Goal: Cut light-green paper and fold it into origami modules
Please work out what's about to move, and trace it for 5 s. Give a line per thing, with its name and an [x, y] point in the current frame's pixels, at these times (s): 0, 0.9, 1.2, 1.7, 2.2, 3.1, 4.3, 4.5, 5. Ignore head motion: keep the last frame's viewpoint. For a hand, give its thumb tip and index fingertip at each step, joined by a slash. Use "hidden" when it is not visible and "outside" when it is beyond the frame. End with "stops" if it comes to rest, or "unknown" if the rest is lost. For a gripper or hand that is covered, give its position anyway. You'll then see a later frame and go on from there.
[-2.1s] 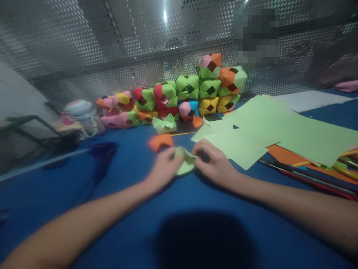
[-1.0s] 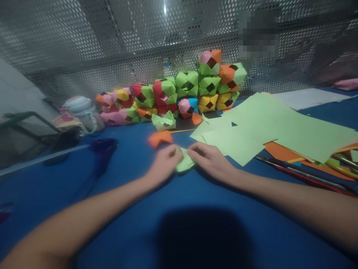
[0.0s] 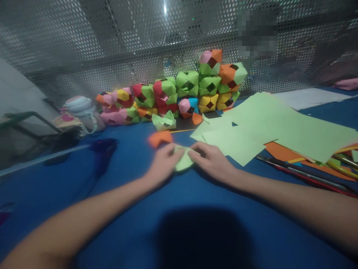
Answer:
left hand: [186, 151]/[186, 153] [186, 150]/[185, 156] [185, 149]/[187, 155] [185, 150]/[186, 153] [189, 158]/[188, 147] [186, 156]/[187, 157] [184, 155]/[186, 151] [185, 155]/[185, 151] [182, 152]/[180, 153]

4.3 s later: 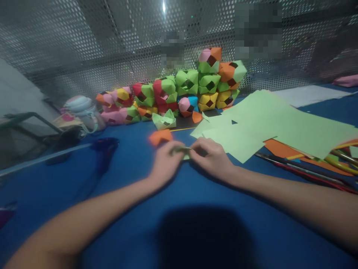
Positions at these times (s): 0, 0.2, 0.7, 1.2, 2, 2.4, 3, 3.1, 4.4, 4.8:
right hand: [192, 150]/[192, 154] [190, 151]/[190, 154] [188, 149]/[189, 151] [189, 146]/[187, 149] [190, 144]/[191, 148] [190, 149]/[196, 156] [190, 149]/[195, 155] stops

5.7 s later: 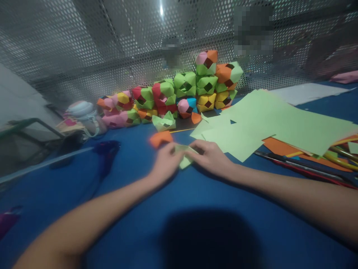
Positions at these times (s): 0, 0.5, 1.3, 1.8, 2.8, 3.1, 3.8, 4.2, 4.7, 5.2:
folded light-green origami module: [185, 157] [185, 156] [183, 152] [184, 156] [186, 156] [194, 142] [195, 146] [187, 155] [172, 154] [171, 149]
left hand: [184, 152]/[184, 152] [182, 151]/[181, 151] [182, 149]/[181, 149] [185, 151]/[183, 151] [186, 155]/[186, 151] [177, 145]/[179, 148] [191, 173]/[195, 178] [222, 218]/[222, 216] [220, 216]/[220, 221] [225, 221]/[219, 226]
right hand: [188, 150]/[190, 155] [189, 151]/[193, 156] [192, 143]/[191, 149] [189, 148]/[191, 152] [191, 152]/[191, 153] [197, 141]/[198, 141] [198, 144]/[198, 143] [192, 151]/[193, 152] [179, 148]/[177, 148] [209, 121]/[207, 121]

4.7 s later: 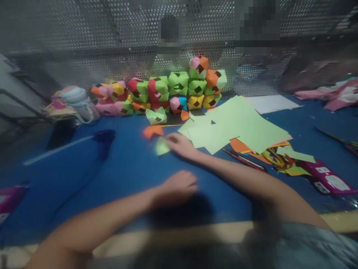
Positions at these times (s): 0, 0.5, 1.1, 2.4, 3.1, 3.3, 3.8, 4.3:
light-green paper square: [190, 129] [190, 128] [192, 118] [200, 152] [196, 165] [198, 162] [197, 161] [194, 162]
left hand: [191, 190]/[191, 193] [193, 192]/[190, 195] [166, 153]/[172, 151] [190, 154]/[189, 152] [189, 158]/[189, 152] [187, 154]/[190, 149] [185, 156]/[188, 153] [182, 154]/[184, 159]
right hand: [168, 142]/[166, 141] [194, 122]/[193, 121] [199, 109]/[203, 110] [207, 170]/[202, 162] [204, 158]/[196, 150] [205, 152]/[200, 140] [206, 157]/[203, 159] [202, 166]/[203, 173]

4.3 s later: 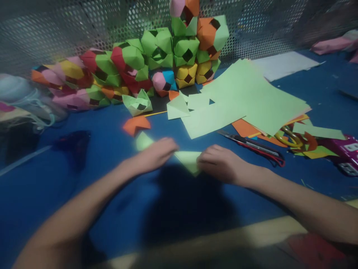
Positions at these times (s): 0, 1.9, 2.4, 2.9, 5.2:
left hand: [175, 151]/[178, 155] [171, 149]/[176, 151] [192, 172]/[192, 173] [191, 170]/[187, 167] [187, 169]/[194, 162]
right hand: [201, 163]/[202, 170] [206, 176]/[197, 176] unknown

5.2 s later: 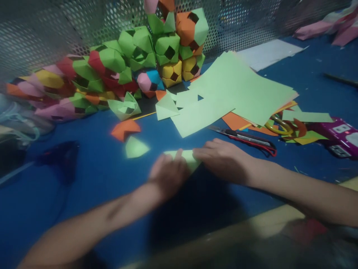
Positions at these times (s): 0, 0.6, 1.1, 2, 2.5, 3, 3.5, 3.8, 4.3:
light-green paper square: [189, 159] [188, 160] [191, 158] [188, 148] [178, 147] [183, 147] [191, 153] [189, 157] [186, 158]
left hand: [182, 170]/[188, 161] [174, 159]/[170, 155] [178, 165]/[180, 155] [183, 164]/[171, 138] [171, 146]/[165, 133] [172, 146]/[169, 140] [173, 149]/[173, 151] [170, 148]/[172, 152] [166, 148]/[171, 150]
right hand: [205, 157]/[201, 162] [215, 145]/[214, 148] [224, 128]/[214, 127] [196, 145]/[200, 151] [195, 145]/[203, 150] [196, 142]/[196, 145] [194, 139]/[197, 143] [200, 149]/[193, 155] [196, 159]/[197, 163]

